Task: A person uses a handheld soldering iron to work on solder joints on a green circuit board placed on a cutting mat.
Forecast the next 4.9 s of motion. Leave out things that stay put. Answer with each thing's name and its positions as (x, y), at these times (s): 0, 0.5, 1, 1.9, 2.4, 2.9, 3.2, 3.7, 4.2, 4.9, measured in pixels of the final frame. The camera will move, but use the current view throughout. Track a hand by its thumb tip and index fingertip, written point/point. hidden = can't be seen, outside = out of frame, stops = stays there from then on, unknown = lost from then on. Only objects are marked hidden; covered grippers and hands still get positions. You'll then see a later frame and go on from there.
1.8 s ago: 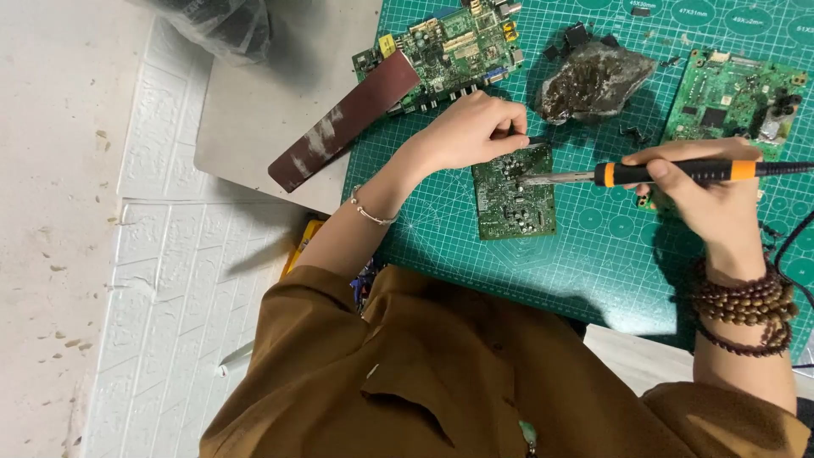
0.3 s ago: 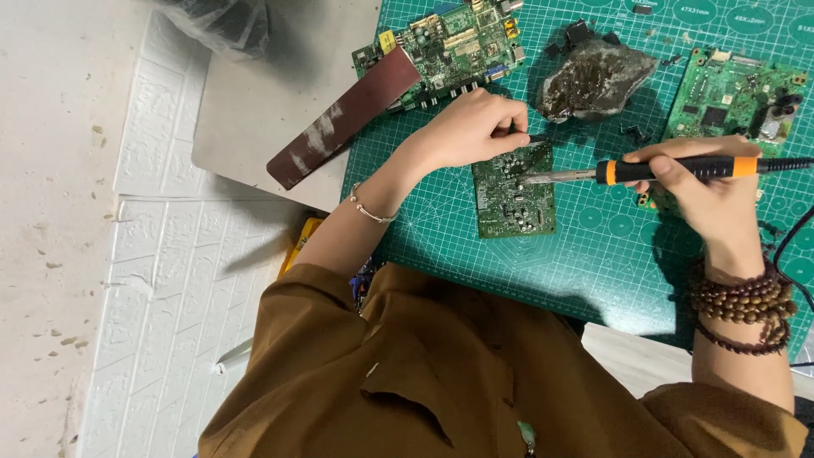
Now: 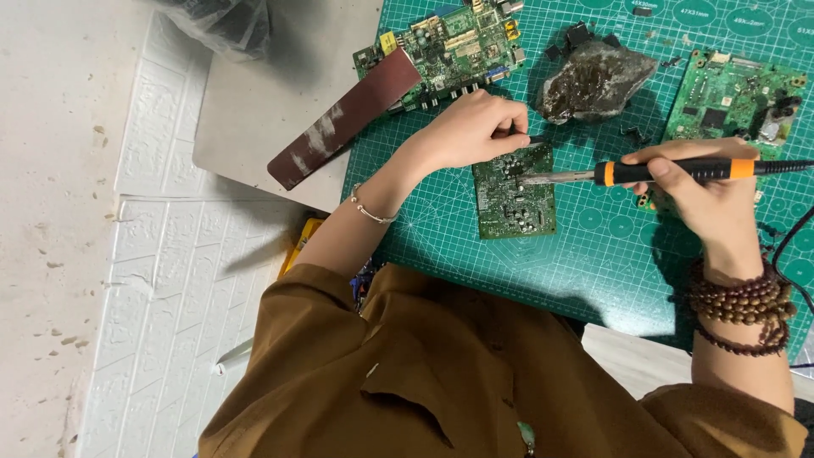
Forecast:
black and orange soldering iron: (640, 172) (638, 172) (645, 170) (661, 164) (642, 168) (641, 170) (638, 170) (648, 167) (665, 164) (655, 166)
right hand: (645, 157)/(628, 156) (642, 157)/(626, 156) (649, 151)/(632, 154) (672, 141)/(656, 150) (647, 151)/(631, 154) (650, 152)/(633, 155) (644, 154)/(627, 155) (656, 148)/(641, 154) (678, 140)/(663, 150) (665, 144)/(649, 153)

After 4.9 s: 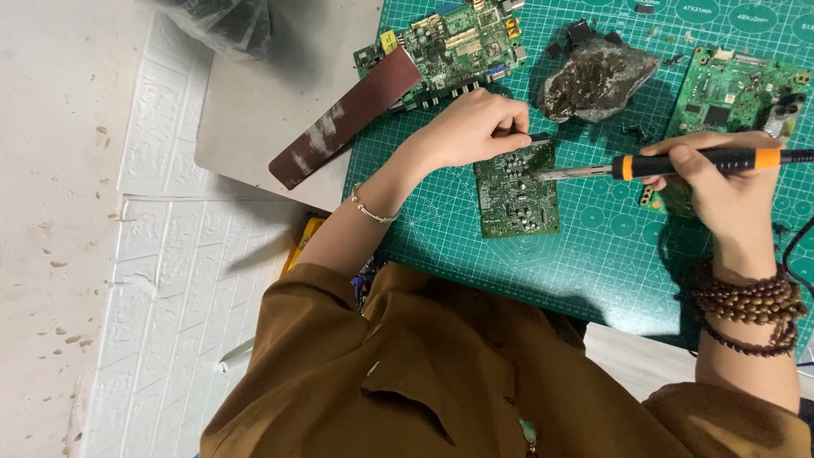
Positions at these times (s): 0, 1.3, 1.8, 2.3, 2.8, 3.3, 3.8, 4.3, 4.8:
right hand: (670, 143)/(653, 153) (680, 139)/(664, 152) (676, 141)/(660, 156) (677, 142)/(661, 154) (676, 141)/(663, 155) (682, 141)/(662, 154) (687, 139)/(668, 155) (665, 148)/(649, 152) (655, 157)/(640, 158)

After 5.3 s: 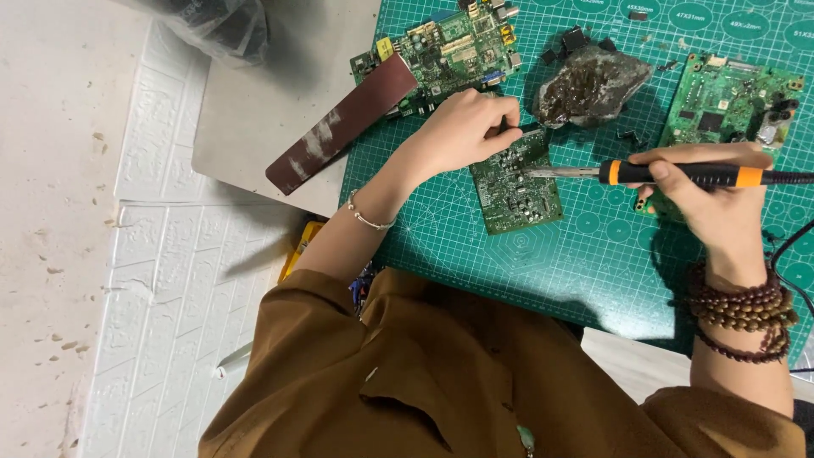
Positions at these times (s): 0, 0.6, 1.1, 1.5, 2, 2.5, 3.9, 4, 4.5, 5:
right hand: (649, 163)/(639, 155) (643, 162)/(629, 156) (645, 160)/(631, 159) (652, 156)/(640, 154) (648, 157)/(632, 156) (642, 158)/(626, 153) (660, 148)/(645, 152) (656, 150)/(640, 151) (647, 158)/(632, 155) (661, 148)/(647, 152)

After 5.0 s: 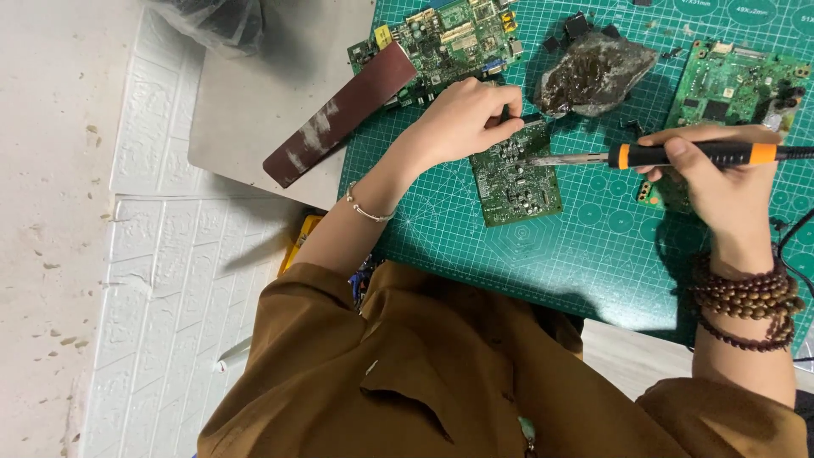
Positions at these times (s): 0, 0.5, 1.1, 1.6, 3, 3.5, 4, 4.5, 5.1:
right hand: (664, 137)/(650, 142) (647, 144)/(630, 143) (660, 135)/(647, 140) (647, 143)/(631, 140) (659, 134)/(644, 139) (654, 135)/(639, 142) stops

